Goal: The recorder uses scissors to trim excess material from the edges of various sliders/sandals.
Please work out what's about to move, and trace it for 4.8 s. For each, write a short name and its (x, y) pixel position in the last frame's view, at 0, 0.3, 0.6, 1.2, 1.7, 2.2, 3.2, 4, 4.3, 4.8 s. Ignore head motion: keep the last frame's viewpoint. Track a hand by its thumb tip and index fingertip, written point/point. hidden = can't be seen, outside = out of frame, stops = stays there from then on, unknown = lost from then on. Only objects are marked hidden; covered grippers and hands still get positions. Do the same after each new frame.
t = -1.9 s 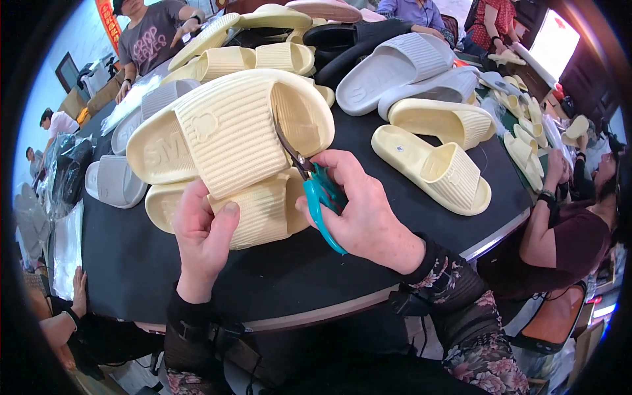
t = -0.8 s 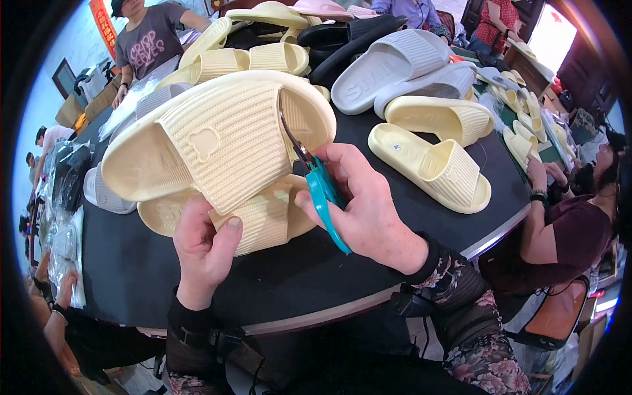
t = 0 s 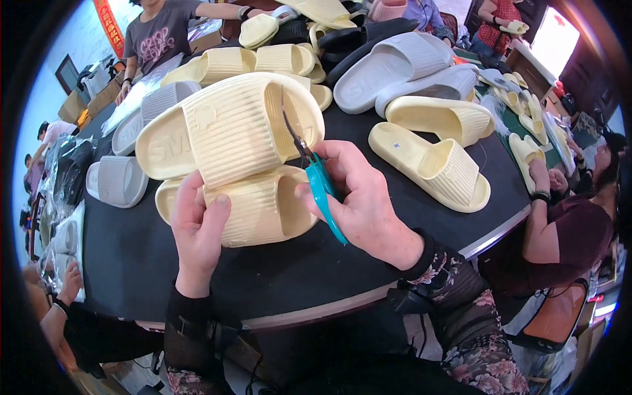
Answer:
teal-handled scissors: (313, 166) (317, 173) (319, 171) (316, 166) (342, 133) (360, 134) (329, 158) (330, 154) (337, 149) (365, 131)
pair of yellow slides: (235, 163) (241, 158) (250, 173) (261, 191) (241, 189) (245, 110) (347, 51) stops
pair of grey slides: (153, 109) (153, 109) (153, 109) (153, 109) (153, 109) (153, 109) (188, 126) (240, 153) (275, 185) (275, 185)
left hand: (219, 199)/(213, 166) (226, 193)/(216, 158) (244, 199)/(243, 165) (254, 203)/(254, 178) (223, 210)/(228, 178) (222, 81)/(232, 67) (166, 122)/(163, 121) (216, 122)/(230, 111) (263, 150)/(275, 134) (208, 186)/(201, 202)
right hand: (300, 190)/(316, 155) (300, 192)/(312, 156) (303, 190)/(315, 157) (304, 187)/(316, 154) (328, 142)/(335, 126) (344, 142)/(359, 115) (322, 162)/(325, 136) (316, 170)/(322, 138) (320, 168)/(327, 143) (345, 150)/(356, 121)

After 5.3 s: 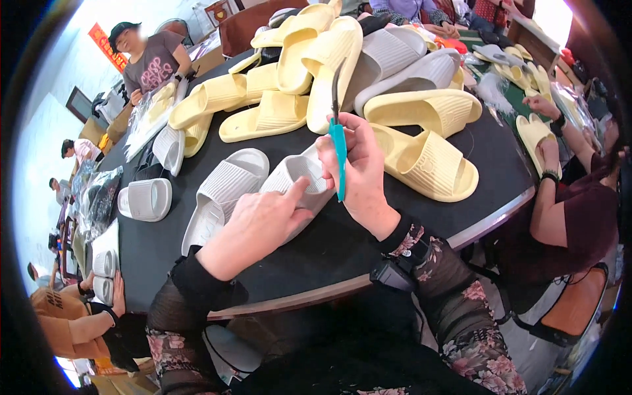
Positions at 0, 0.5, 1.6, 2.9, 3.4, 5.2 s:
teal-handled scissors: (337, 130) (444, 91) (308, 169) (310, 161) (274, 186) (276, 191)
pair of grey slides: (269, 188) (283, 213) (248, 216) (248, 181) (191, 162) (204, 158)
left hand: (304, 212)/(300, 186) (240, 250)/(248, 242) (229, 221)/(228, 220) (242, 177)/(248, 169) (193, 184)/(183, 164) (205, 190)/(192, 164)
right hand: (319, 147)/(328, 120) (429, 91)/(433, 75) (302, 183)/(305, 159) (299, 180)/(306, 156) (269, 202)/(272, 172) (274, 208)/(278, 180)

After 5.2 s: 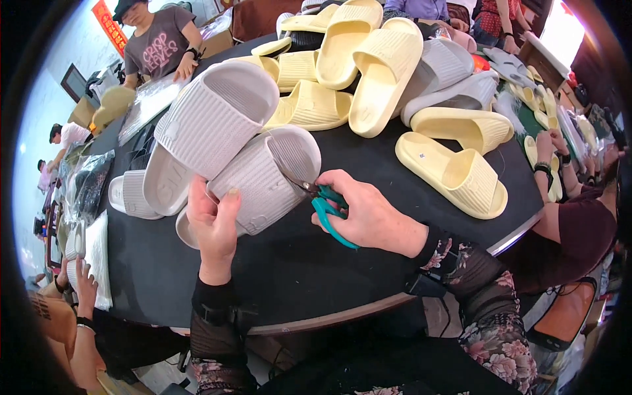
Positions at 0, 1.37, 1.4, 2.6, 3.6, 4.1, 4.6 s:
teal-handled scissors: (320, 197) (325, 194) (325, 194) (333, 174) (337, 172) (339, 173) (344, 166)
pair of grey slides: (232, 150) (241, 156) (241, 156) (252, 160) (259, 163) stops
left hand: (233, 191)/(216, 157) (244, 194)/(227, 158) (244, 194)/(227, 158) (261, 205)/(251, 165) (266, 211)/(253, 166) (266, 211)/(254, 168) (262, 206)/(252, 163)
right hand: (317, 218)/(322, 185) (320, 213)/(325, 181) (321, 213)/(326, 181) (328, 194)/(336, 159) (329, 192)/(336, 152) (333, 188)/(339, 152) (338, 179)/(345, 146)

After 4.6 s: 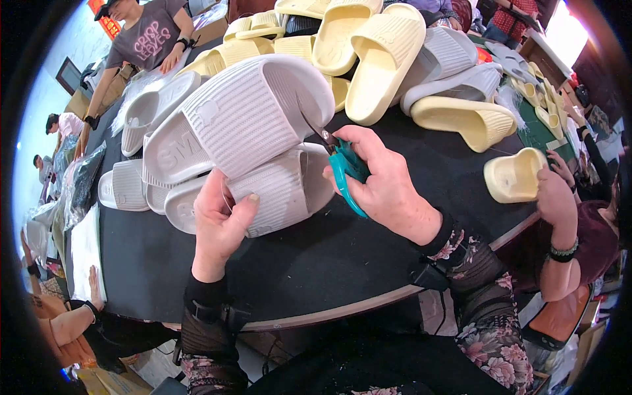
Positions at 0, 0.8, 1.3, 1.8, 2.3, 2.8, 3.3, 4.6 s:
teal-handled scissors: (338, 156) (327, 164) (318, 193) (321, 189) (324, 184) (328, 160) (347, 140) (333, 151)
pair of grey slides: (247, 150) (178, 153) (274, 96) (469, 152) (457, 154) stops
pair of grey slides: (153, 111) (153, 111) (153, 111) (153, 111) (160, 131) (194, 180) (274, 250) (276, 246)
left hand: (250, 199)/(239, 152) (183, 177)/(162, 147) (267, 107)/(260, 73) (466, 110)/(463, 98) (189, 149)/(180, 140) (216, 182)/(209, 182) (269, 261)/(269, 255) (262, 262)/(231, 227)
right hand: (331, 171)/(339, 135) (323, 176)/(331, 150) (326, 197)/(330, 180) (332, 199)/(324, 169) (327, 191)/(333, 170) (322, 174)/(332, 147) (332, 149)/(344, 125) (322, 165)/(332, 134)

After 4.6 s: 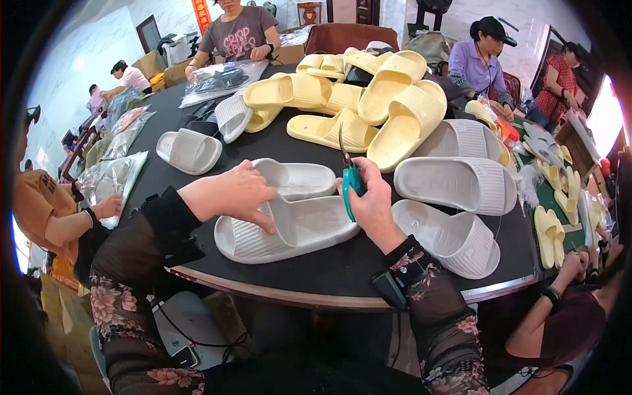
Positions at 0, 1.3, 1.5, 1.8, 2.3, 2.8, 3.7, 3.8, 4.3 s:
teal-handled scissors: (351, 175) (346, 177) (344, 179) (337, 184) (339, 186) (338, 188) (329, 194) stops
pair of grey slides: (288, 209) (250, 203) (263, 185) (274, 168) (283, 162) (267, 142) (271, 138) (275, 137) (282, 137)
left hand: (271, 235)/(259, 205) (239, 177)/(231, 193) (238, 168)/(243, 174) (262, 161)/(265, 159) (287, 165)/(288, 159) (264, 158)/(259, 138) (256, 157)/(250, 130) (258, 159)/(252, 130) (261, 163)/(254, 132)
right hand: (339, 182)/(353, 163) (335, 184)/(350, 165) (332, 187)/(346, 170) (327, 192)/(339, 173) (331, 195)/(343, 175) (328, 201)/(341, 177) (321, 208)/(334, 184) stops

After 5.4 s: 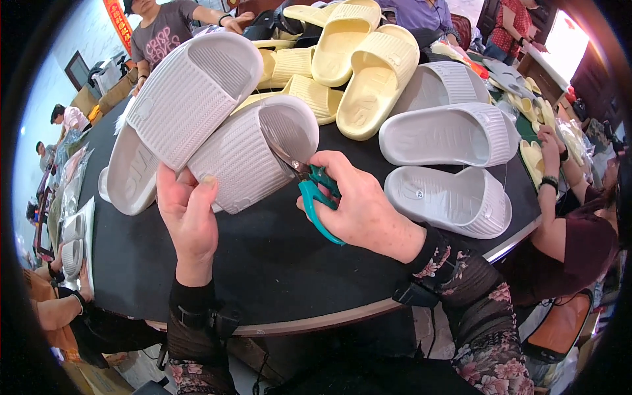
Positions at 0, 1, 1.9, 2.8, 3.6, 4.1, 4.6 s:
teal-handled scissors: (309, 181) (313, 175) (323, 166) (333, 159) (336, 155) stops
pair of grey slides: (219, 126) (230, 128) (232, 135) (246, 143) stops
left hand: (208, 184)/(180, 136) (218, 183)/(195, 133) (237, 187)/(220, 139) (261, 206)/(254, 163) (265, 211)/(258, 172) stops
right hand: (306, 201)/(314, 164) (309, 192)/(319, 158) (312, 183)/(325, 144) (322, 175)/(335, 139) (324, 172)/(341, 131) (327, 172)/(341, 134) (326, 167)/(342, 132)

